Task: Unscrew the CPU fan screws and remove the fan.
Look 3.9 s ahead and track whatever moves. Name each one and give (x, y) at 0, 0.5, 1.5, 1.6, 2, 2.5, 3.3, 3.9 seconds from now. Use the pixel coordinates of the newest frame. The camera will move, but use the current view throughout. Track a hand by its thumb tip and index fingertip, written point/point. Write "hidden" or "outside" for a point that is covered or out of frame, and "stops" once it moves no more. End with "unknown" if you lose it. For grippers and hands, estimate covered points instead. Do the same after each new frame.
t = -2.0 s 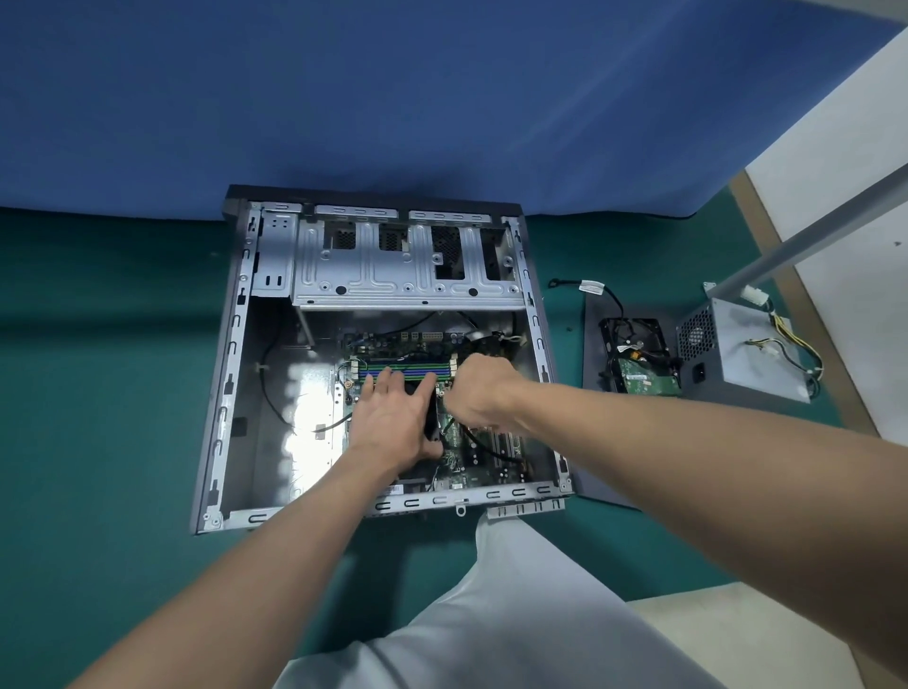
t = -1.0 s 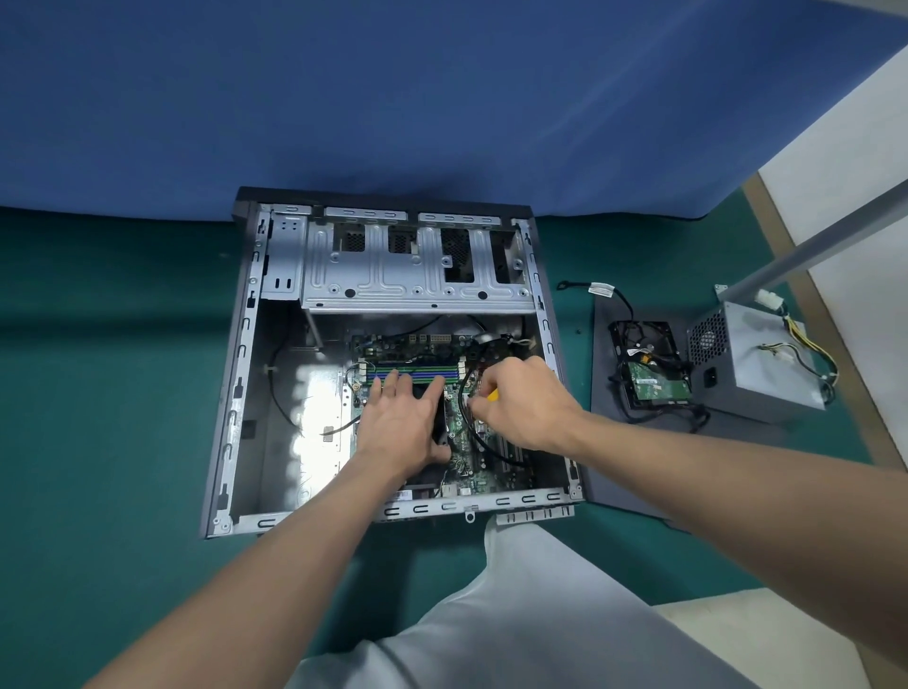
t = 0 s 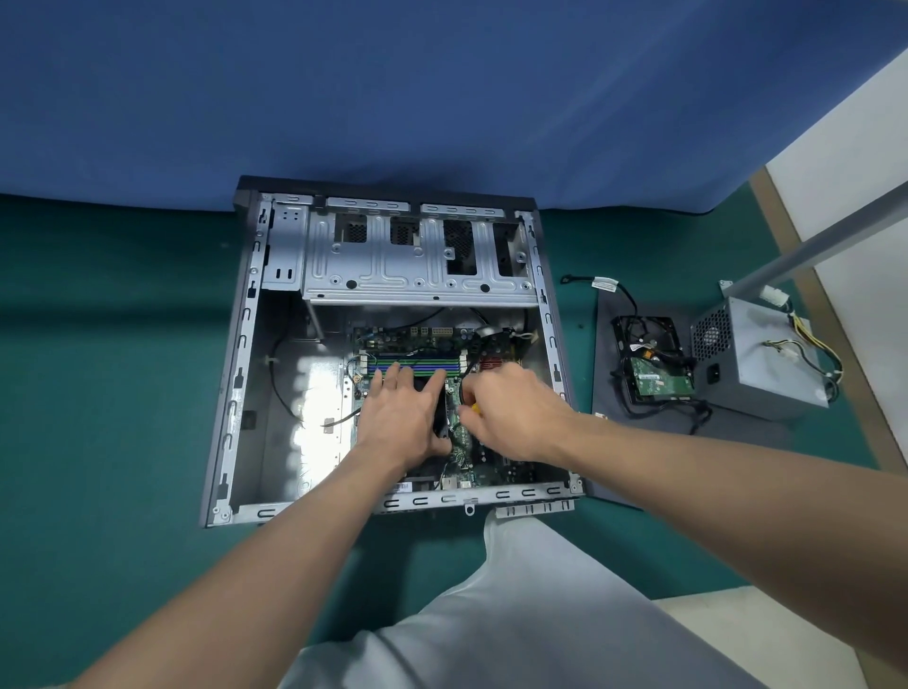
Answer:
right hand: (460, 402)/(477, 412) (485, 401)/(495, 412) (452, 399)/(485, 405) (450, 377)/(477, 405) (460, 408)/(451, 411) (459, 390)/(470, 406) (459, 413)/(458, 419) (474, 391)/(475, 407)

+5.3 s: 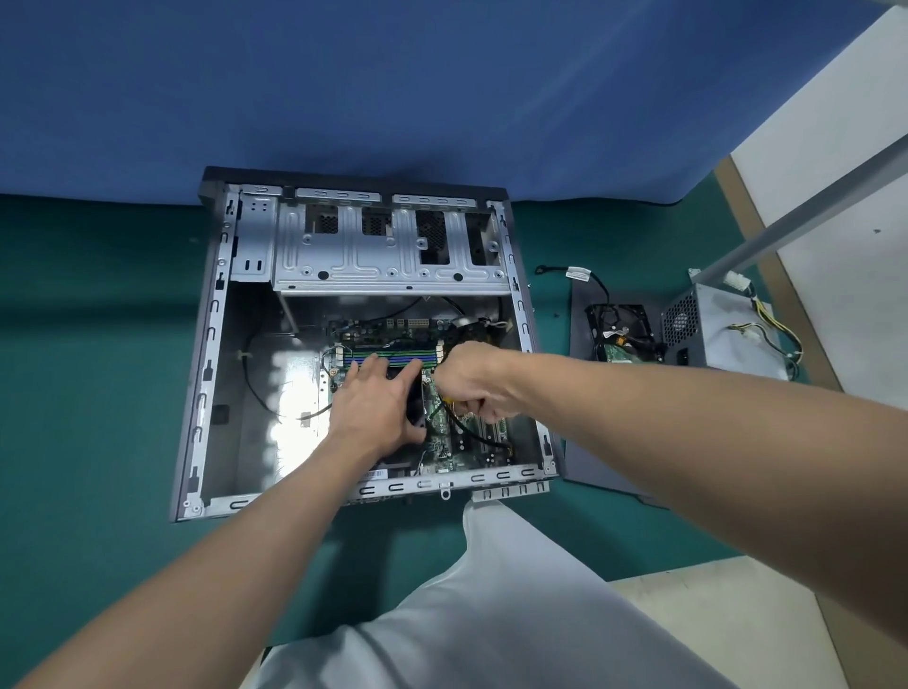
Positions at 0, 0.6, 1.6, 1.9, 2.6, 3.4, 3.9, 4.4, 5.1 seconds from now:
yellow-handled screwdriver: (448, 402) (454, 409) hidden hidden hidden hidden hidden (437, 305) (375, 338)
left hand: (430, 433)/(418, 353) (428, 431)/(416, 355) (416, 419)/(415, 352) (431, 432)/(416, 353) (428, 430)/(414, 360) (429, 427)/(415, 350) (426, 430)/(416, 352) (409, 424)/(444, 370) (418, 431)/(446, 421)
right hand: (449, 381)/(447, 398) (434, 372)/(442, 391) (419, 427)/(425, 424) (443, 387)/(463, 395) (416, 392)/(439, 398) (423, 395)/(460, 401) (430, 404)/(445, 406) (420, 309)/(433, 307) (352, 341)/(363, 345)

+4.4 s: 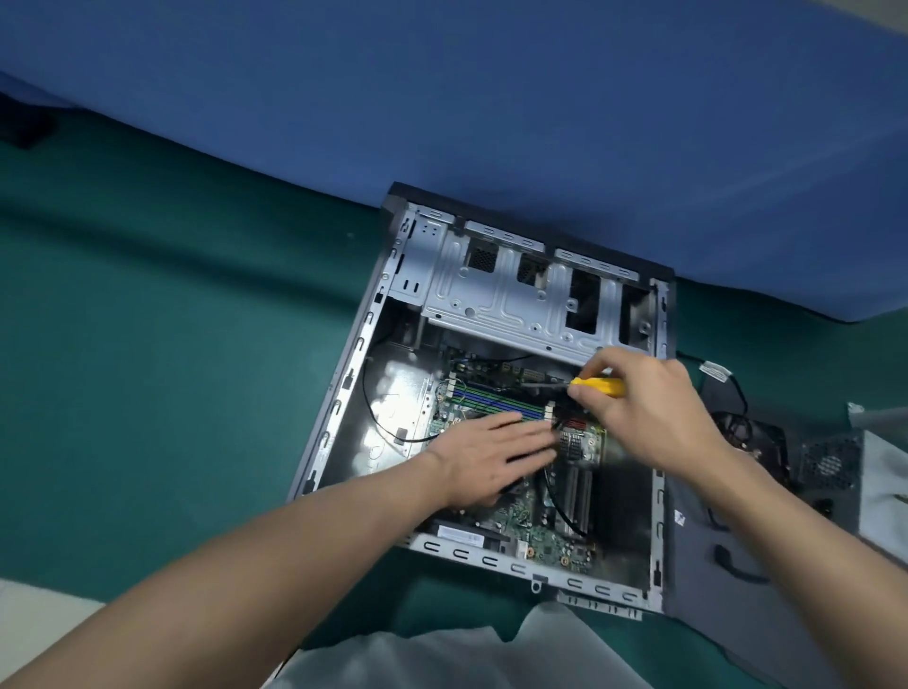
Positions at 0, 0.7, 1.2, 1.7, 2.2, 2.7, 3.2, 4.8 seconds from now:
yellow-handled screwdriver: (585, 385) (504, 392) (479, 404) (466, 401) (475, 402) (483, 403) hidden hidden
left hand: (503, 483)/(557, 441) (508, 491)/(538, 489) (515, 481)/(551, 476) stops
right hand: (565, 383)/(580, 385) (481, 388)/(489, 394) (480, 389)/(506, 406) (448, 403)/(491, 400) (474, 390)/(497, 396) (485, 398)/(485, 416) (453, 390)/(473, 387) (450, 385)/(464, 390)

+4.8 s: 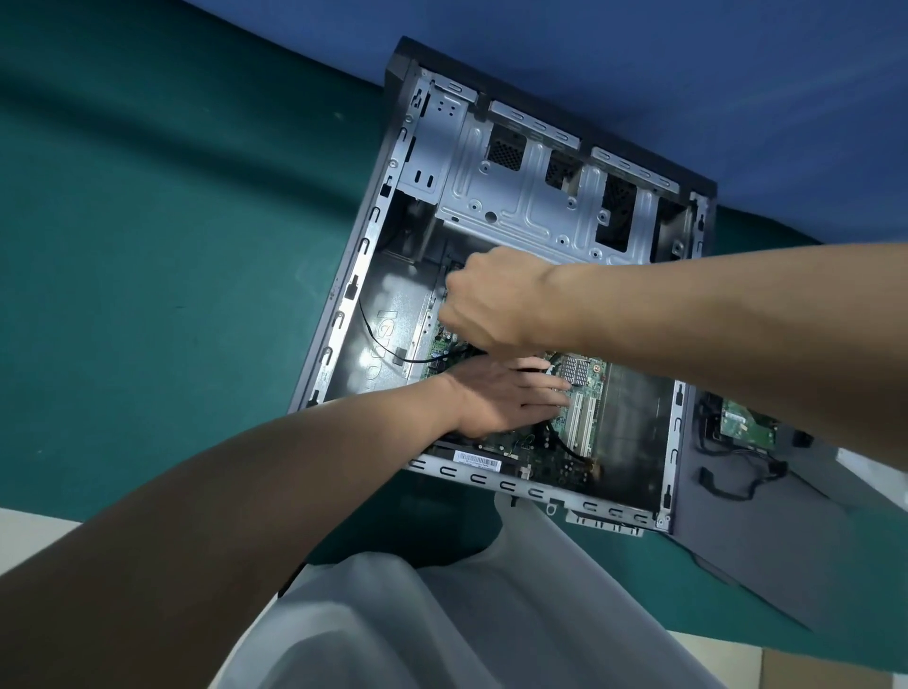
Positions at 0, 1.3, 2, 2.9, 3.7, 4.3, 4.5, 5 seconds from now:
right hand: (469, 301)/(487, 307) (489, 319)/(500, 328) (500, 337)/(503, 351) (498, 310)/(515, 325) (483, 307)/(504, 320) (492, 305)/(508, 320) (470, 307)/(498, 323) (492, 297)/(507, 312)

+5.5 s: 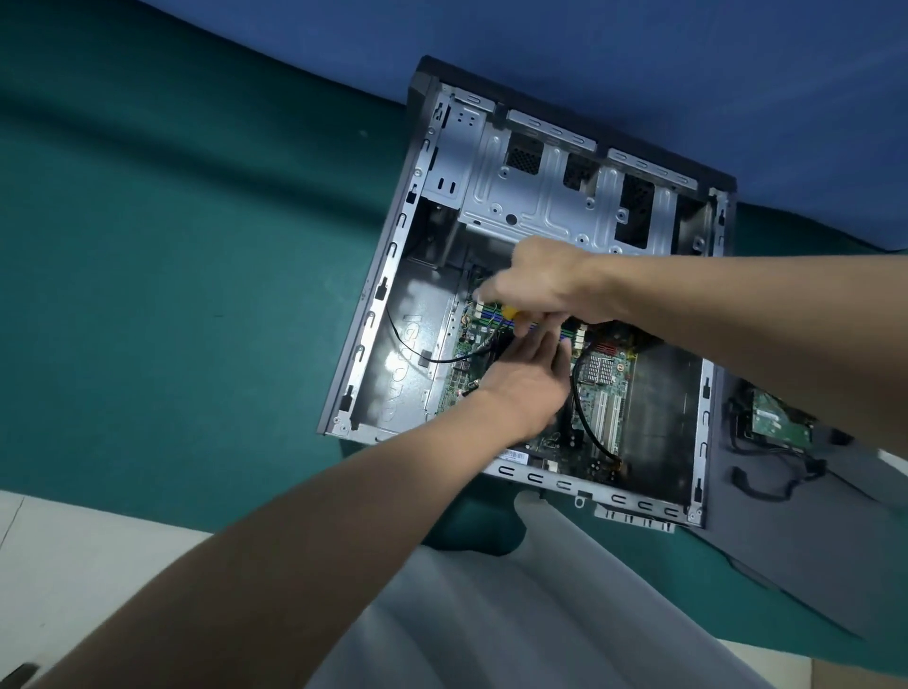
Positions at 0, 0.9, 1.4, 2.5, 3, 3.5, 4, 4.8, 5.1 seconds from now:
yellow-handled screwdriver: (508, 311) (526, 315) hidden hidden hidden hidden hidden hidden (524, 314)
left hand: (550, 407)/(556, 329) (553, 408)/(560, 329) (552, 411)/(553, 348) (546, 407)/(554, 334) (556, 408)/(557, 329) unknown
right hand: (476, 291)/(506, 312) (507, 295)/(519, 323) (502, 311)/(534, 320) (506, 319)/(523, 327) (510, 300)/(529, 309) unknown

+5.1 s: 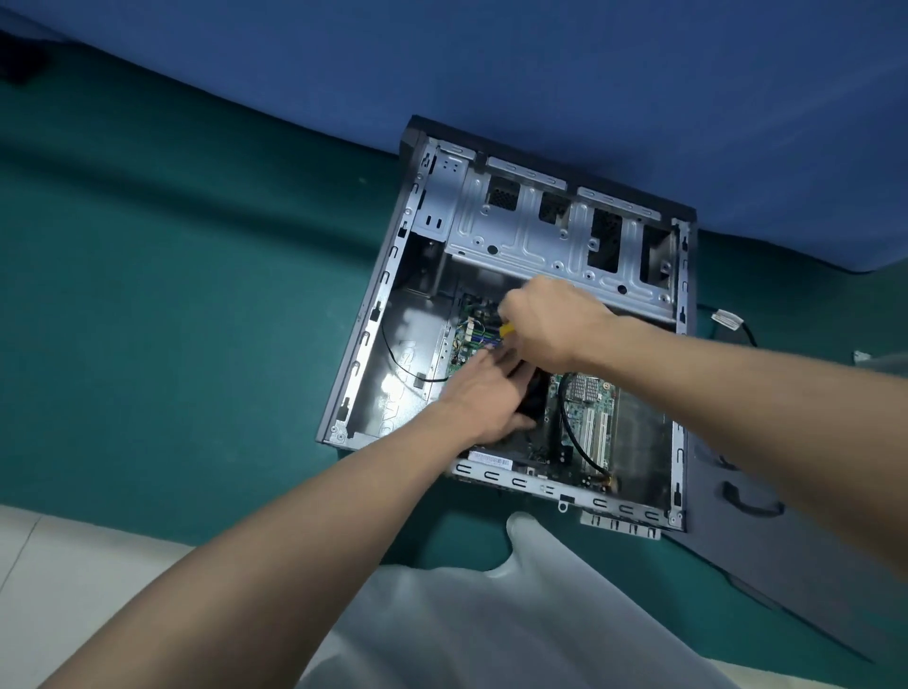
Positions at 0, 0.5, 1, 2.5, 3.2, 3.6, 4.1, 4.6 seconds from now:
yellow-handled screwdriver: (505, 331) (590, 356) (558, 380) (517, 371) hidden hidden (495, 379) (478, 384)
left hand: (538, 417)/(534, 348) (429, 337)/(460, 317) (440, 357)/(466, 312) (437, 402)/(498, 334) (472, 423)/(493, 348) (477, 421)/(476, 371) (484, 417)/(491, 358) (489, 416)/(478, 378)
right hand: (514, 325)/(530, 332) (576, 353)/(579, 350) (541, 381)/(554, 382) (505, 376)/(513, 381) (486, 362)/(500, 387) (479, 374)/(505, 388) (499, 354)/(498, 383) (484, 366)/(501, 379)

